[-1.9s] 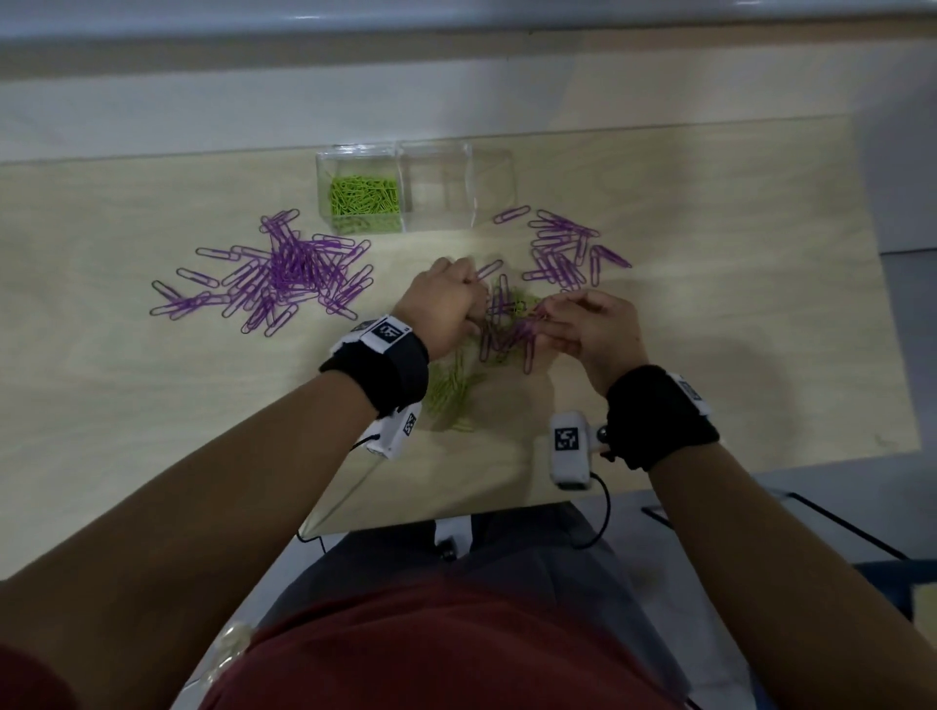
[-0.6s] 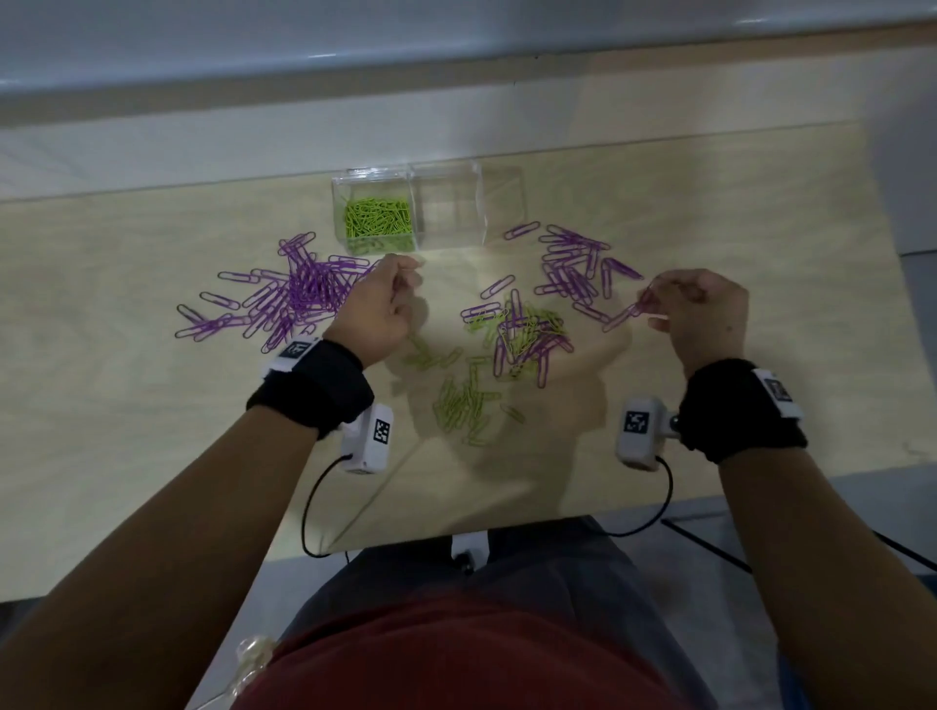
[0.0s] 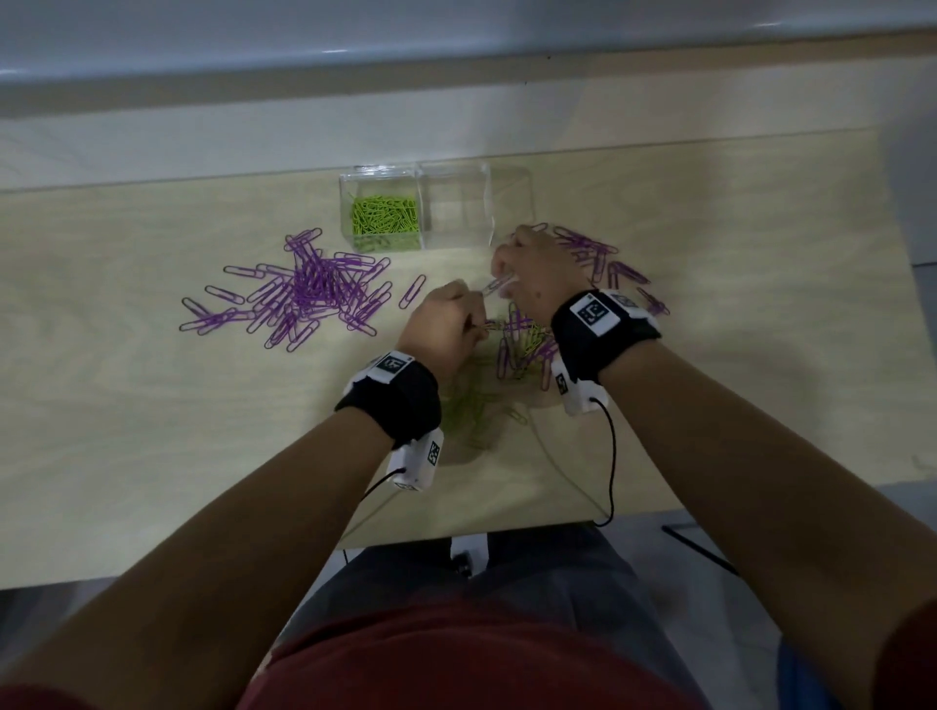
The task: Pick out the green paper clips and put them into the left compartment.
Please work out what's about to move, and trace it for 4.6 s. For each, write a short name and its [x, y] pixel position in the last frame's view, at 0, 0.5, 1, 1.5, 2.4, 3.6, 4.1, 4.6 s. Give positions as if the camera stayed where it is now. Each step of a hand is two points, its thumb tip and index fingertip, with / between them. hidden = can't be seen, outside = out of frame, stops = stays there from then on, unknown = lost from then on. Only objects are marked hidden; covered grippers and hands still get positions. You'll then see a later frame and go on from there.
left hand: [478, 340]/[474, 330] [460, 353]/[461, 346] [456, 314]/[447, 313] [522, 309]/[501, 303] [512, 357]/[491, 346] [423, 305]/[425, 300] [495, 349]/[492, 338] [466, 345]/[479, 334]
right hand: [505, 291]/[500, 279] [551, 288]/[524, 290] [535, 307]/[537, 306] [576, 321]/[574, 320] [639, 341]/[633, 341] [635, 322]/[640, 322] [568, 345]/[568, 356] [572, 359]/[574, 356]

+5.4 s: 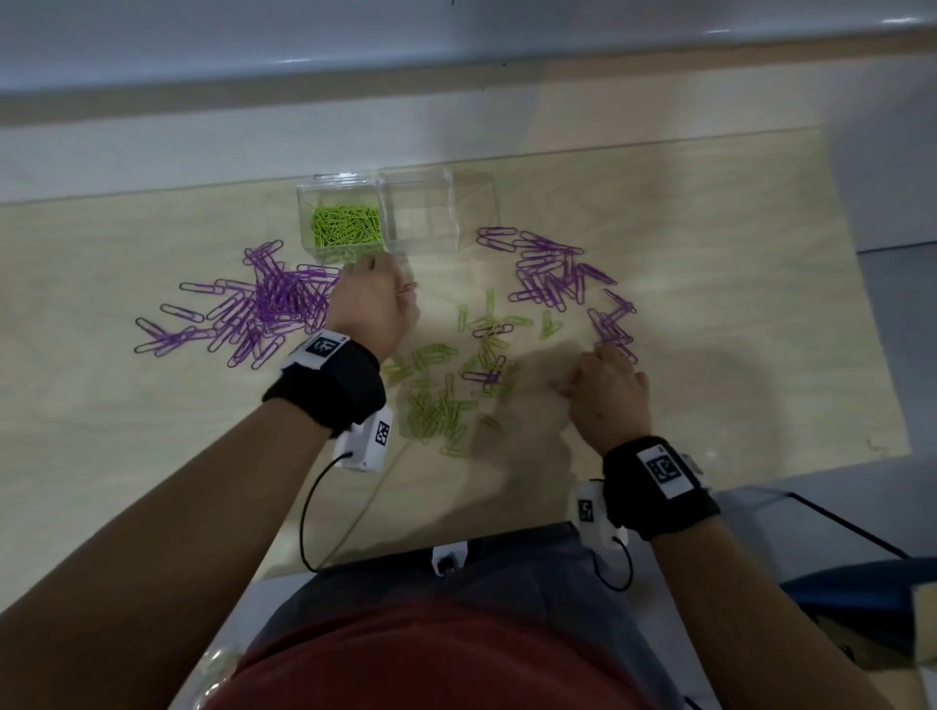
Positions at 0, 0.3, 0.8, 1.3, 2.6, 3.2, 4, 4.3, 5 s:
green paper clips: [439, 405] [439, 405] [439, 405] [439, 405] [439, 405] [435, 419] [414, 374] [326, 263] [399, 398]
left hand: [403, 292]/[394, 285] [468, 338]/[478, 332] [476, 332]/[474, 321] [433, 302]/[431, 298] [384, 357]/[385, 339] [455, 450]/[426, 353] [412, 368]/[407, 370] [376, 319]/[376, 316] [369, 237]/[367, 226]
right hand: [563, 382]/[576, 382] [536, 359]/[527, 362] [527, 368]/[520, 356] [603, 339]/[607, 349] [476, 346]/[465, 332] [467, 438]/[483, 338] [468, 366]/[465, 363] [391, 243]/[389, 221] [429, 411]/[414, 364]

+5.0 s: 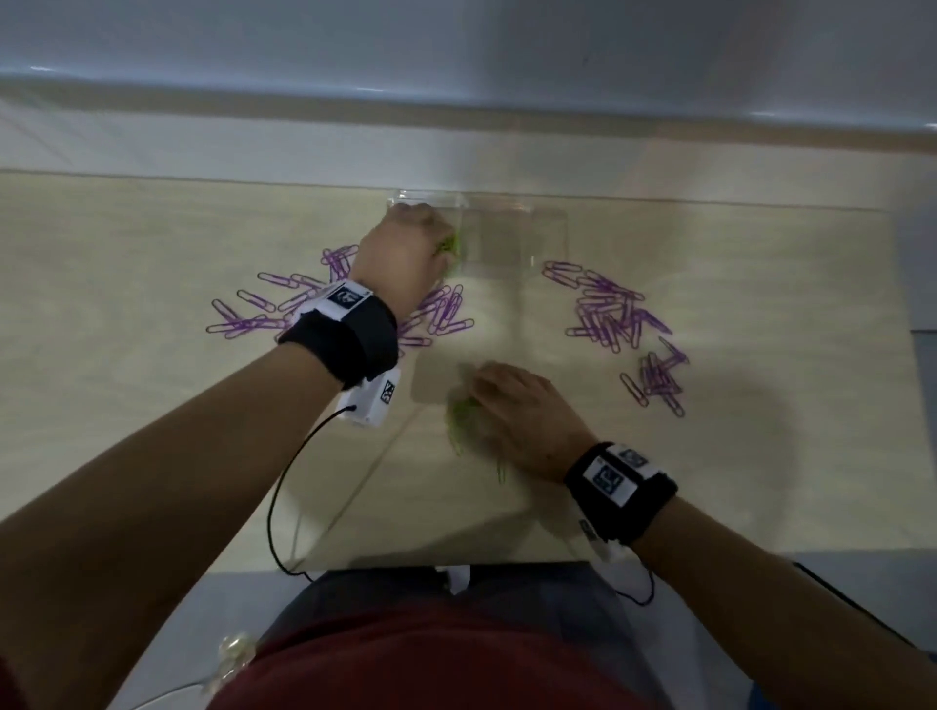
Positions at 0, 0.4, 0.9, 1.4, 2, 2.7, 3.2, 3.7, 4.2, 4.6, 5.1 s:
green paper clips: [463, 416] [481, 431] [491, 416] [495, 393] [439, 231] [423, 241] stops
left hand: [448, 256]/[447, 244] [451, 463]/[455, 381] [471, 440]/[479, 416] [448, 426]/[460, 398] [416, 228]/[421, 209] [506, 469]/[481, 395] [483, 448]/[479, 415] [476, 393]/[466, 398] [463, 357]/[470, 371] [478, 414]/[482, 412] [512, 427]/[523, 420]
right hand: [477, 431]/[467, 382] [547, 480]/[564, 392] [500, 436]/[508, 427] [513, 414]/[516, 419] [458, 228]/[459, 239] [525, 417]/[501, 400] [539, 423]/[530, 418] [532, 409]/[530, 408] [564, 393]/[574, 400] [538, 427]/[550, 427] [581, 348]/[573, 338]

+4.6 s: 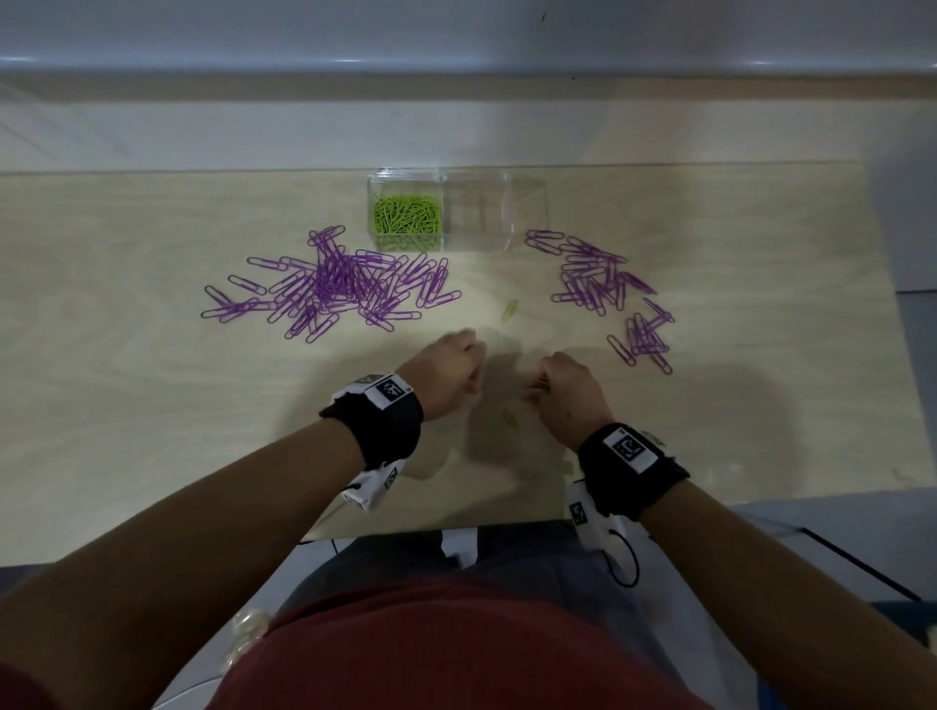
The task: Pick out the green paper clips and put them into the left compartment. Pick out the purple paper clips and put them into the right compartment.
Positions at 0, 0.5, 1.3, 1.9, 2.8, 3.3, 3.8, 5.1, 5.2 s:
small bunch of purple paper clips: [594, 278] [594, 278] [594, 278] [597, 277] [601, 276] [575, 300] [483, 202] [476, 217] [476, 217]
left hand: [468, 382]/[472, 379] [502, 391]/[512, 385] [440, 356]/[458, 343] [443, 349]/[441, 327] [586, 303]/[580, 229] [540, 293]/[542, 287] [466, 268]/[456, 276] [487, 355]/[502, 261] [501, 354]/[509, 264]
right hand: [528, 392]/[539, 391] [564, 310]/[556, 301] [543, 292]/[534, 290] [426, 205]/[393, 193] [581, 305]/[601, 280] [583, 302]/[573, 314] [495, 199]/[493, 190] [618, 364]/[638, 328] [630, 365]/[635, 342]

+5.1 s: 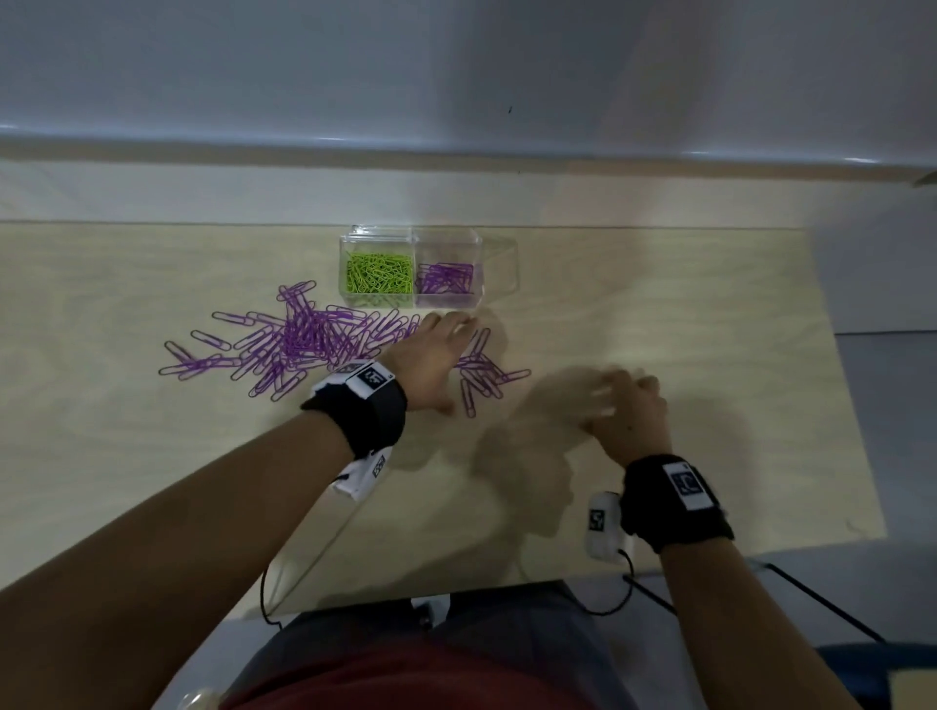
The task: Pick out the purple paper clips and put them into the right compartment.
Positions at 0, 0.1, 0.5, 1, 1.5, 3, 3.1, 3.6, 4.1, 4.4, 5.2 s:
large bunch of purple paper clips: [305, 338] [305, 338] [305, 338] [305, 338] [305, 338] [305, 338] [305, 338] [305, 338] [305, 338] [286, 333] [369, 372]
left hand: [457, 414]/[473, 320] [472, 413]/[479, 323] [478, 385]/[485, 361] [447, 372]/[454, 366] [437, 254]/[445, 250] [400, 354]/[397, 350] [398, 354]/[388, 358] [455, 234]/[456, 232] [360, 281]/[371, 276] [309, 351]/[272, 292] [358, 374]/[360, 358]
right hand: [587, 421]/[604, 384] [598, 422]/[602, 398] [490, 380]/[488, 364] [476, 380]/[478, 380] [489, 313]/[491, 307] [449, 363]/[453, 362] [453, 335]/[456, 343] [488, 288]/[478, 285] [433, 363]/[424, 334] [373, 412]/[372, 324] [430, 350]/[423, 343]

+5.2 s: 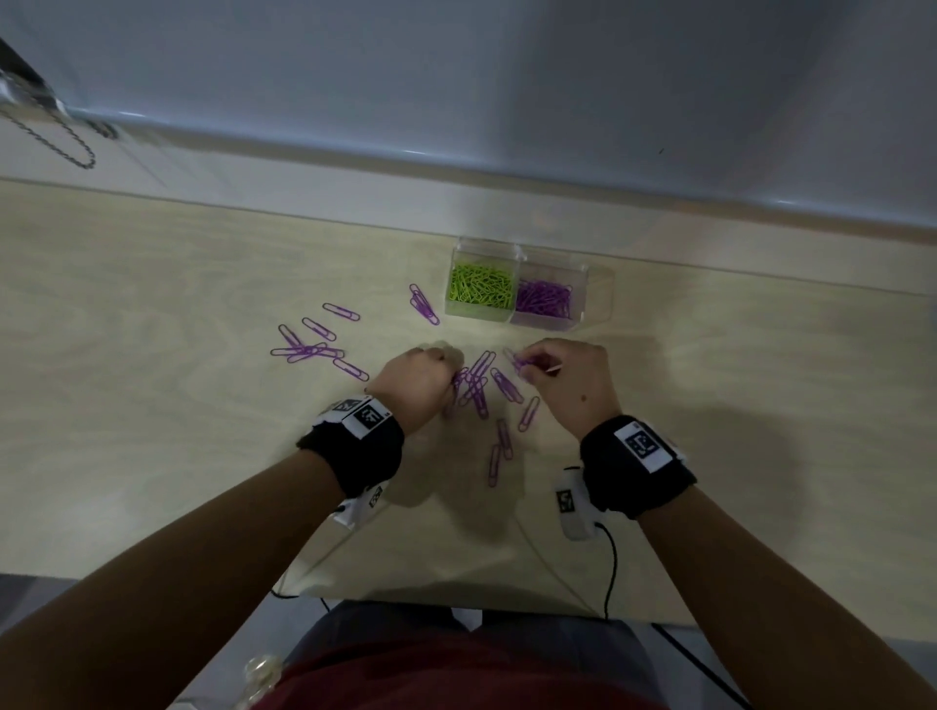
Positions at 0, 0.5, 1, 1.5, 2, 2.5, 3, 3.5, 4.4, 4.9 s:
large bunch of purple paper clips: [466, 381] [519, 395] [519, 395] [432, 409] [447, 399] [477, 402] [483, 426] [483, 426] [483, 426] [431, 414]
left hand: [452, 380]/[454, 365] [564, 276]/[556, 274] [433, 259]/[436, 261] [332, 341]/[305, 308] [450, 418]/[414, 351] [452, 395]/[459, 373] [503, 343]/[489, 350] [550, 294]/[552, 279] [388, 377]/[403, 372] [416, 433]/[439, 365]
right hand: [525, 368]/[520, 360] [586, 292]/[575, 279] [534, 380]/[522, 363] [499, 417]/[505, 379] [449, 407]/[500, 377] [504, 397]/[500, 392] [570, 321]/[573, 312] [600, 308]/[594, 301] [517, 416]/[524, 377] [441, 434]/[467, 392]

